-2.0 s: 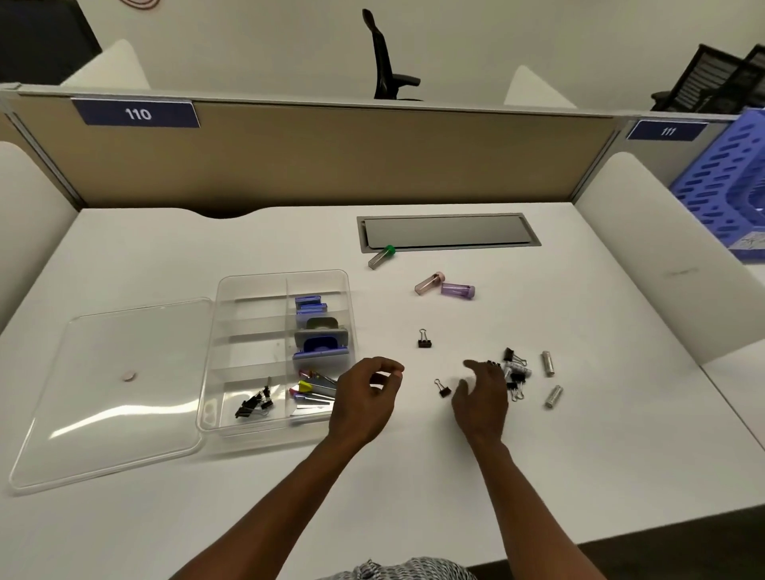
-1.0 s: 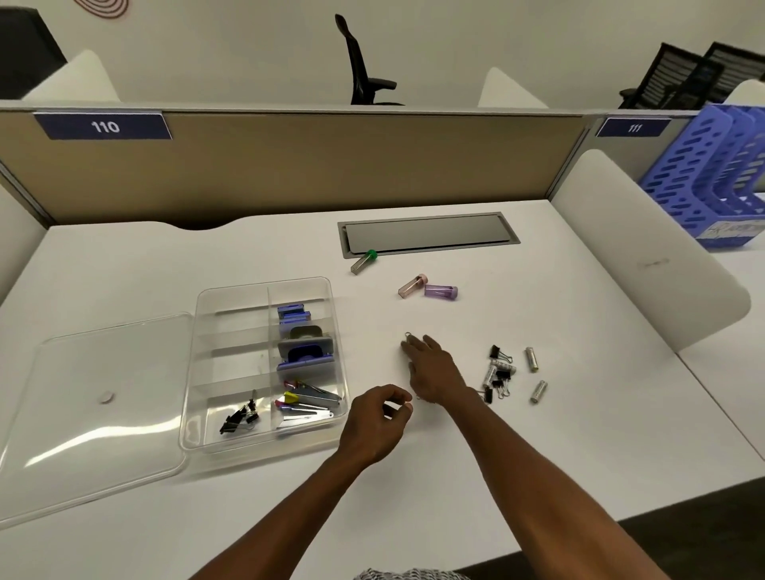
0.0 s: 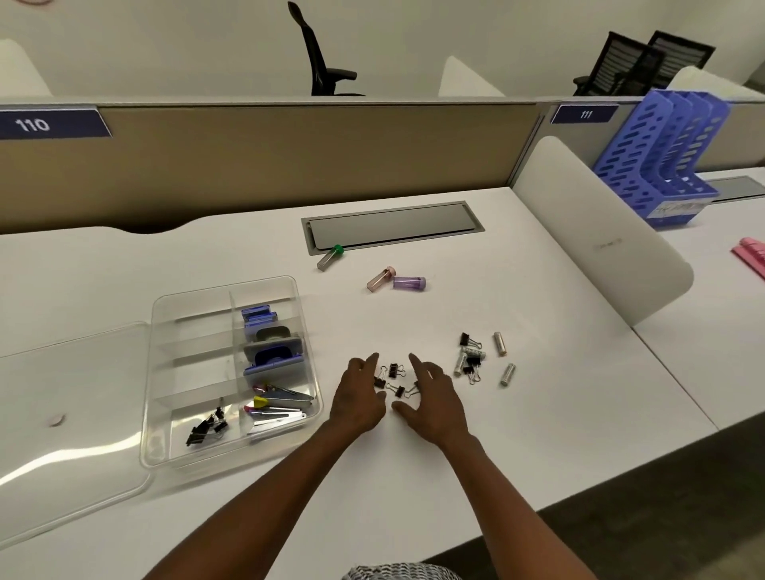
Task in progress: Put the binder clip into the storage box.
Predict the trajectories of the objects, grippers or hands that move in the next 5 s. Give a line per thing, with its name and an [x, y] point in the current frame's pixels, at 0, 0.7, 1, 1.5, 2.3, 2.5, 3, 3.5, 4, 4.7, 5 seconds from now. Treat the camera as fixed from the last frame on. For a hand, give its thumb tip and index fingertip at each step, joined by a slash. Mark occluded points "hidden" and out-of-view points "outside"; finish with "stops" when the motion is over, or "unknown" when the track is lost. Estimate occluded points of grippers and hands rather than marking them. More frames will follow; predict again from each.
black binder clip: [394, 371] [394, 387] [389, 388] [386, 397] [374, 390] [328, 384] [201, 414] [206, 424] hidden hidden hidden
black binder clip: [470, 372] [470, 372] [470, 372] [470, 372] [470, 372] [470, 372] [470, 372] [470, 372] [470, 372] [468, 372] [431, 391]
black binder clip: [473, 361] [473, 361] [473, 361] [473, 361] [473, 361] [473, 361] [473, 361] [473, 361] [473, 361] [473, 361] [448, 379]
left hand: [384, 395]/[377, 354] [383, 395]/[387, 380] [377, 397]/[383, 376] [387, 421]/[388, 388] [367, 397]/[369, 380] [325, 390]/[322, 372] [198, 420]/[197, 409] [202, 426]/[193, 412] [281, 405]/[279, 385] [405, 409]/[405, 398] [403, 413]/[402, 398]
right hand: [395, 403]/[411, 358] [390, 400]/[394, 381] [389, 395]/[389, 384] [393, 403]/[394, 386] [374, 375]/[360, 375] [335, 364]/[318, 365] [201, 398]/[195, 401] [219, 395]/[197, 393] [299, 389]/[284, 382] [459, 397]/[463, 376] [430, 411]/[426, 393]

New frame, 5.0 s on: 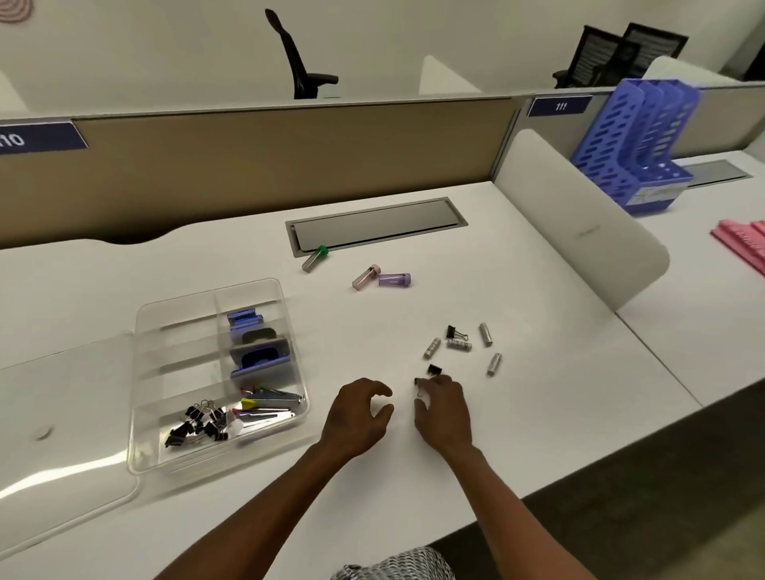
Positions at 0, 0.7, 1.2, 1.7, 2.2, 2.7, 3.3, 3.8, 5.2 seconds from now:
black binder clip: [418, 384] [394, 400] hidden hidden hidden hidden hidden hidden hidden
black binder clip: [434, 371] [419, 380] [387, 387] [374, 383] [360, 382] [354, 382] [219, 396] [199, 418] hidden
black binder clip: [453, 332] [453, 332] [453, 332] [451, 333] [428, 332] [359, 376] hidden hidden hidden
left hand: [390, 406]/[389, 392] [399, 408]/[398, 398] [382, 381]/[386, 386] [366, 369]/[381, 380] [341, 366]/[369, 374] [345, 368]/[364, 371] [222, 398]/[234, 381] [198, 432]/[204, 404] [208, 418]/[206, 408]
right hand: [418, 403]/[414, 386] [408, 392]/[415, 372] [388, 396]/[389, 384] [443, 341]/[446, 333] [437, 339]/[427, 336] [366, 371]/[361, 367] [252, 398]/[242, 382] [215, 414]/[210, 401] [263, 396]/[256, 387]

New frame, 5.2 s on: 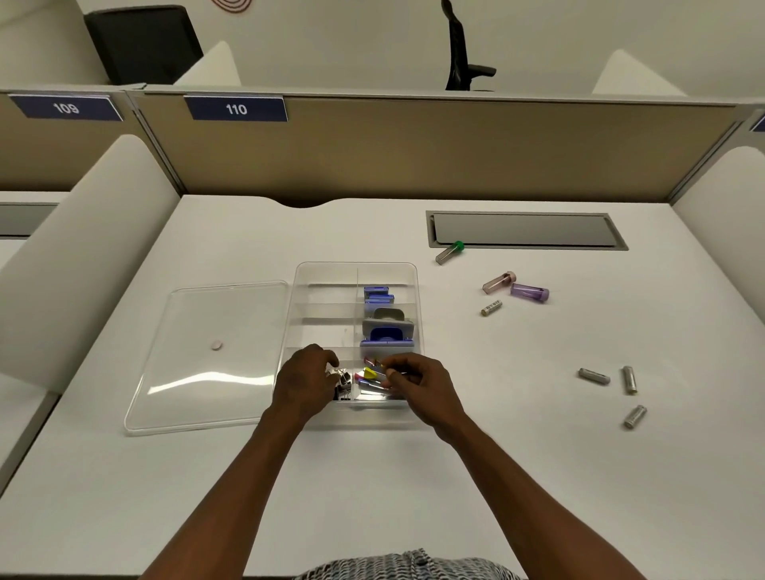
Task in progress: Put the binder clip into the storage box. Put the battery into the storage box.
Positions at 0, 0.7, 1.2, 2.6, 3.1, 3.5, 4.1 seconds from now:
silver battery: [635, 416] [635, 416] hidden [635, 415] [497, 377] [483, 377] [471, 349]
silver battery: [593, 375] [593, 375] [587, 373] [477, 389] [470, 378] [478, 369] [465, 342]
left hand: [337, 376]/[336, 366] [404, 365]/[406, 355] [476, 380]/[476, 372] [477, 384]/[488, 388] [475, 377]/[483, 383] [482, 369]/[488, 370] [469, 344]/[476, 341]
right hand: [391, 372]/[385, 363] [458, 351]/[457, 342] [592, 389]/[587, 374] [621, 420]/[625, 414] [497, 389]/[505, 378] [514, 355]/[509, 343] [503, 337]/[491, 306]

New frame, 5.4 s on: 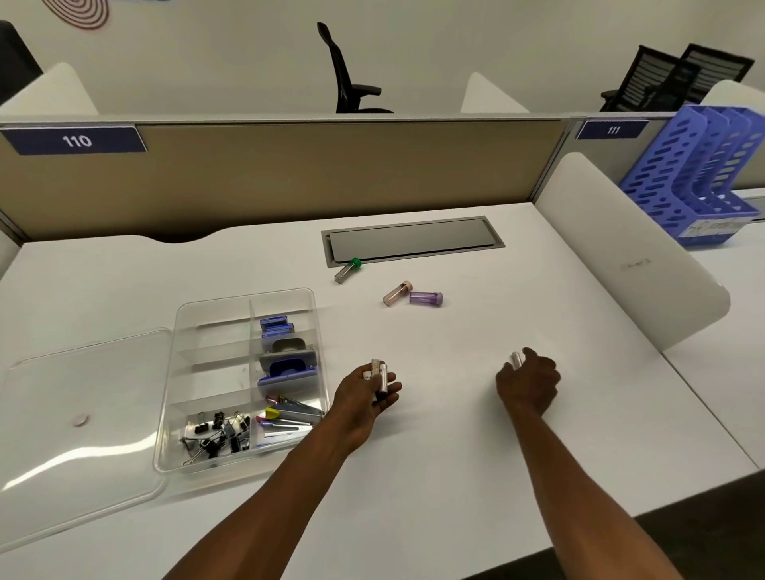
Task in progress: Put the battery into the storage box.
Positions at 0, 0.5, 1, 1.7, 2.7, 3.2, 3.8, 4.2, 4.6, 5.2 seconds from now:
silver battery: [516, 360] [502, 361] [387, 377] [331, 393] [208, 395] hidden hidden hidden hidden hidden
silver battery: [375, 371] [376, 372] [366, 386] hidden hidden hidden hidden hidden hidden hidden
left hand: [379, 380]/[386, 369] [382, 367]/[387, 370] [370, 364]/[379, 370] [335, 384]/[332, 371] [134, 349]/[203, 357] [107, 349]/[170, 354] [111, 361]/[167, 362] [119, 363]/[169, 364] [119, 365]/[168, 364] [128, 365]/[167, 365]
right hand: [508, 369]/[523, 359] [501, 359]/[505, 368] [385, 387]/[388, 386] [348, 384]/[348, 373] [221, 361]/[213, 367] [188, 374]/[192, 369] [194, 381]/[194, 370] [199, 378]/[202, 372] [209, 380]/[207, 371] [218, 379]/[213, 366]

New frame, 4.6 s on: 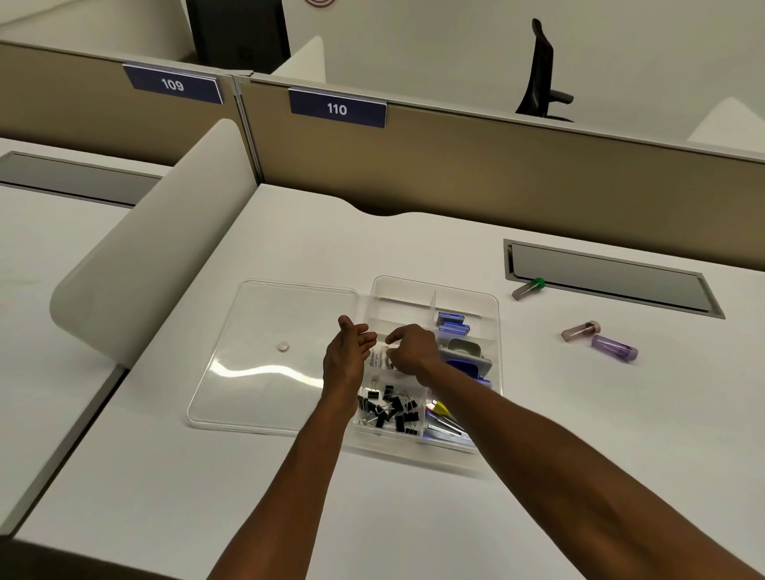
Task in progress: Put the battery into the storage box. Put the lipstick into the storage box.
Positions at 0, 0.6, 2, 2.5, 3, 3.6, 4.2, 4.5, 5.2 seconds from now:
pink lipstick tube: [581, 331] [581, 331] [581, 331] [564, 337] [515, 336] [487, 329] [480, 349] [477, 351] [410, 308]
purple lipstick tube: [614, 348] [614, 348] [614, 348] [614, 348] [614, 348] [607, 345] [552, 358] [499, 358] [425, 300]
left hand: [342, 318]/[368, 329] [348, 321]/[368, 329] [498, 345]/[500, 334] [503, 331]/[505, 323] [527, 323]/[520, 323] [501, 322]/[497, 331] [480, 341]/[485, 332] [481, 353]/[481, 337] [389, 323]/[389, 304]
right hand: [388, 353]/[387, 344] [396, 356]/[393, 342] [590, 351]/[582, 329] [563, 340]/[563, 339] [529, 353]/[536, 340] [609, 362]/[617, 344] [546, 360]/[552, 357] [492, 363]/[502, 338] [408, 300]/[407, 291]

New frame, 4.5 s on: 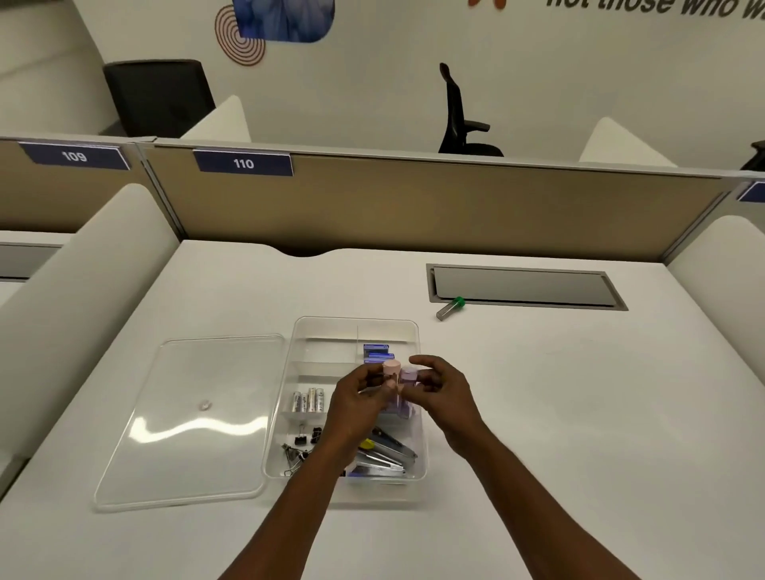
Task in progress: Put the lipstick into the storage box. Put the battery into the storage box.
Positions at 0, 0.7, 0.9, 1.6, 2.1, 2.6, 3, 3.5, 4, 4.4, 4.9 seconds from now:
pink lipstick tube: [391, 379] [321, 347] [313, 337] [306, 348] [306, 346] [306, 346] [306, 346] [306, 346] [306, 346] [306, 346] hidden
purple lipstick tube: [408, 384] [332, 337] [318, 325] [314, 344] [310, 348] [319, 341] stops
green-capped lipstick tube: [451, 309] [451, 309] [451, 309] [451, 309] [451, 309] [451, 309] [449, 307] [450, 317] [401, 306] [349, 334] [340, 340]
left hand: [390, 381]/[389, 365] [300, 366]/[299, 346] [296, 359]/[292, 342] [307, 364]/[296, 349] [312, 367]/[298, 345] [381, 355]/[371, 328] [415, 355]/[400, 336] [413, 358]/[397, 337] [371, 329]/[370, 316] [337, 341]/[343, 333] [314, 351]/[320, 336]
right hand: [400, 390]/[409, 363] [315, 340]/[315, 330] [301, 330]/[307, 324] [310, 345]/[323, 339] [318, 335]/[329, 325] [424, 322]/[423, 320] [451, 330]/[449, 300] [447, 327]/[440, 322] [398, 305]/[402, 296] [347, 342]/[347, 323] [329, 351]/[337, 331]

